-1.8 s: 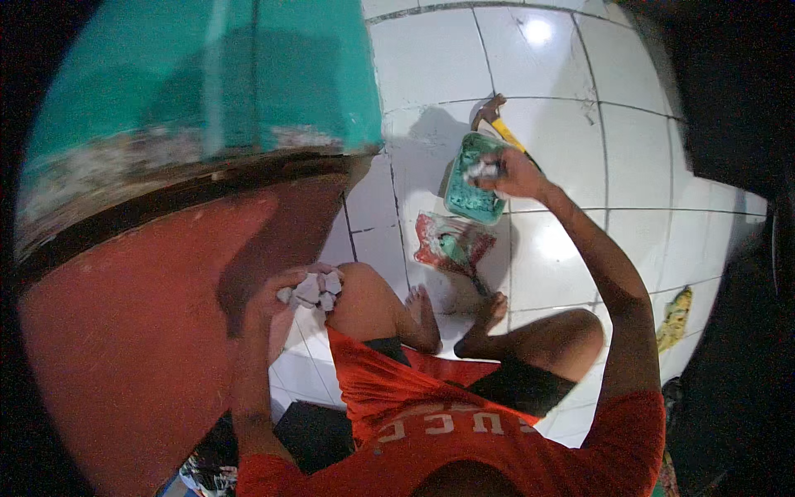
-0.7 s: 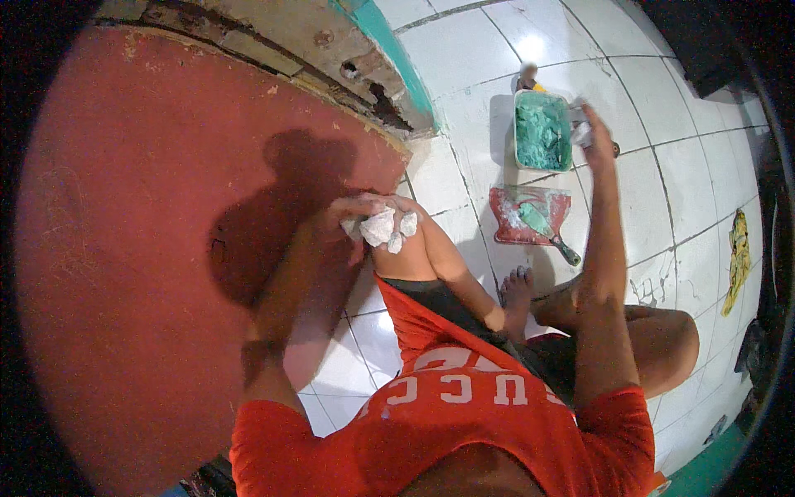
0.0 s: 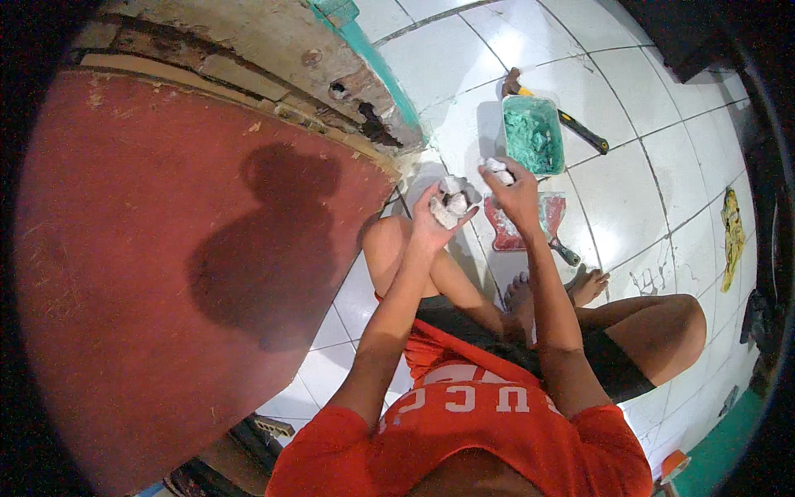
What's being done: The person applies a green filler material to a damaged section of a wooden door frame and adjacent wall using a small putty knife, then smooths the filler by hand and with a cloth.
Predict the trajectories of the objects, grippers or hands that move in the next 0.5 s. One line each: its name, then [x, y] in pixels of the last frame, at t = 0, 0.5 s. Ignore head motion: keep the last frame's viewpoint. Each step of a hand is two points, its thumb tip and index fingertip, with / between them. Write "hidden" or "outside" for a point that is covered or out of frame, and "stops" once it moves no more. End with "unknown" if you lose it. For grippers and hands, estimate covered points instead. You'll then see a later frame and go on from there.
left hand: [434, 181]/[453, 177] [448, 174]/[465, 173]
right hand: [486, 173]/[493, 163] [457, 216]/[462, 181]

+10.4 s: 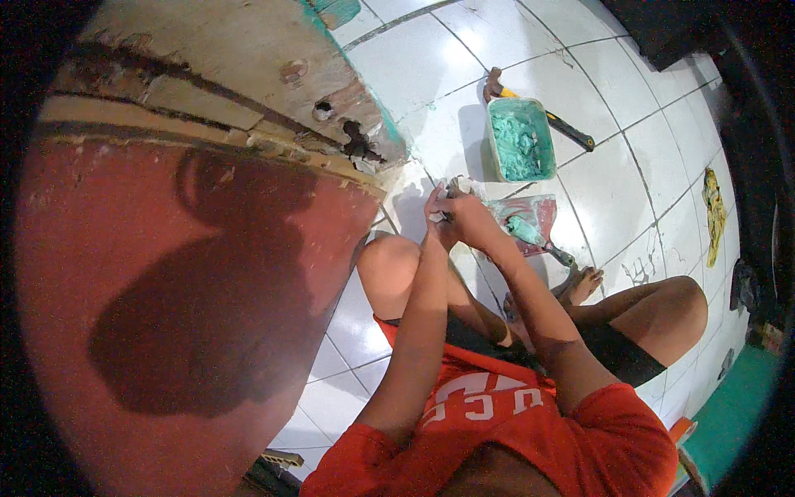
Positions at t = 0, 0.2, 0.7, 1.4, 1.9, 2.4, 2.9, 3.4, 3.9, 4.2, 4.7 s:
handful of grey stone chunks: [457, 189] [465, 187] [456, 207] [469, 203] [485, 204] [474, 210] [493, 204] [474, 207] [470, 211] [469, 214] [479, 210]
left hand: [438, 187]/[459, 182] [445, 189]/[461, 184] [472, 206]/[459, 187] [489, 218]/[467, 190] [483, 206]/[480, 193] [465, 196]/[474, 193] [486, 205]/[482, 190] [462, 194]/[475, 191] stops
right hand: [447, 221]/[440, 208] [442, 218]/[437, 204] [379, 170]/[383, 175] [377, 170]/[378, 169] [387, 166]/[384, 161] [381, 169]/[376, 164] [388, 160]/[381, 158] [389, 167]/[375, 170] [398, 174]/[387, 174] stops

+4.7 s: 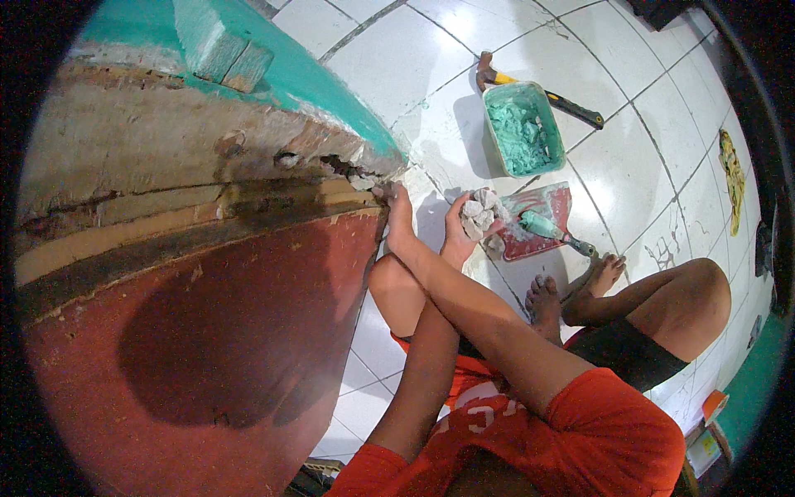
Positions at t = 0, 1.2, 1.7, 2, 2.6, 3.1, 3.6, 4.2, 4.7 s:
handful of grey stone chunks: [481, 214] [480, 217] [479, 217] [481, 215] [473, 218] [467, 214] [508, 218] [445, 201] [432, 169]
single small grey stone: hidden hidden hidden hidden hidden hidden [541, 184] [517, 241] [536, 240]
left hand: [461, 197]/[479, 192] [462, 199]/[484, 193] [464, 200]/[483, 195] [463, 197]/[485, 193] [478, 219]/[477, 198] [484, 224]/[467, 196] [475, 199]/[494, 198] [426, 181]/[451, 177] [446, 160]/[434, 156]
right hand: [393, 186]/[380, 185] [368, 204]/[366, 198] [370, 200]/[369, 203] [371, 203]/[370, 197] [372, 198]/[369, 203] [405, 213]/[404, 212] [527, 182]/[520, 173] [509, 238]/[527, 223] [522, 234]/[533, 227]

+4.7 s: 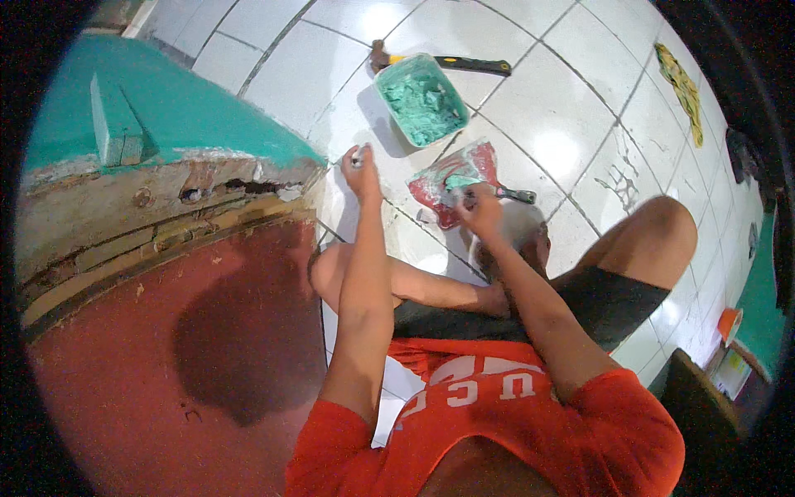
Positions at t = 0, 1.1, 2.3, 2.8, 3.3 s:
handful of grey stone chunks: [356, 159] [364, 141] stops
single small grey stone: [470, 200] [500, 146] stops
small black-handled putty knife: [494, 190] [482, 189] [310, 187] stops
left hand: [366, 146]/[355, 146] [354, 181]/[337, 180] [333, 200]/[342, 190] [317, 191]/[324, 177] [311, 194]/[320, 176]
right hand: [459, 199]/[469, 188] [496, 197]/[500, 181] [329, 187]/[326, 181] [331, 181]/[327, 178] [332, 189]/[330, 184]

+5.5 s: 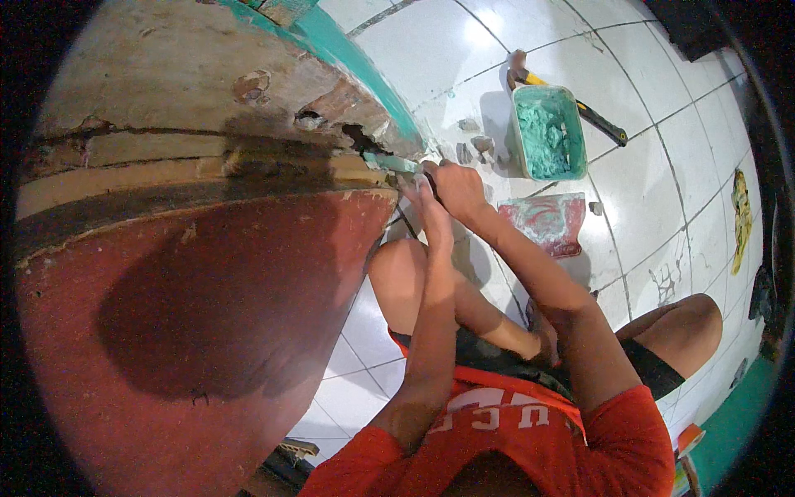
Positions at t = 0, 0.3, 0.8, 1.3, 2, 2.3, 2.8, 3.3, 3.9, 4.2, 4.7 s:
small black-handled putty knife: [407, 166] [415, 167] [487, 194] [600, 249] [599, 240] stops
left hand: [420, 180]/[409, 173] [408, 181]/[415, 176] [405, 192]/[413, 179] [430, 185]/[438, 175] [421, 201]/[428, 191] [401, 192]/[410, 179] [394, 191]/[402, 175] [386, 197]/[395, 182] [303, 361]/[301, 349] [300, 359]/[299, 349] [296, 357]/[293, 342]
right hand: [434, 184]/[434, 171] [443, 188]/[438, 173] [503, 207]/[498, 185] [594, 262]/[607, 248] [425, 196]/[400, 164] [395, 180]/[361, 149] [386, 177]/[356, 148] [378, 173]/[352, 149] [396, 175]/[370, 157] [394, 176]/[377, 155] [441, 208]/[432, 190]

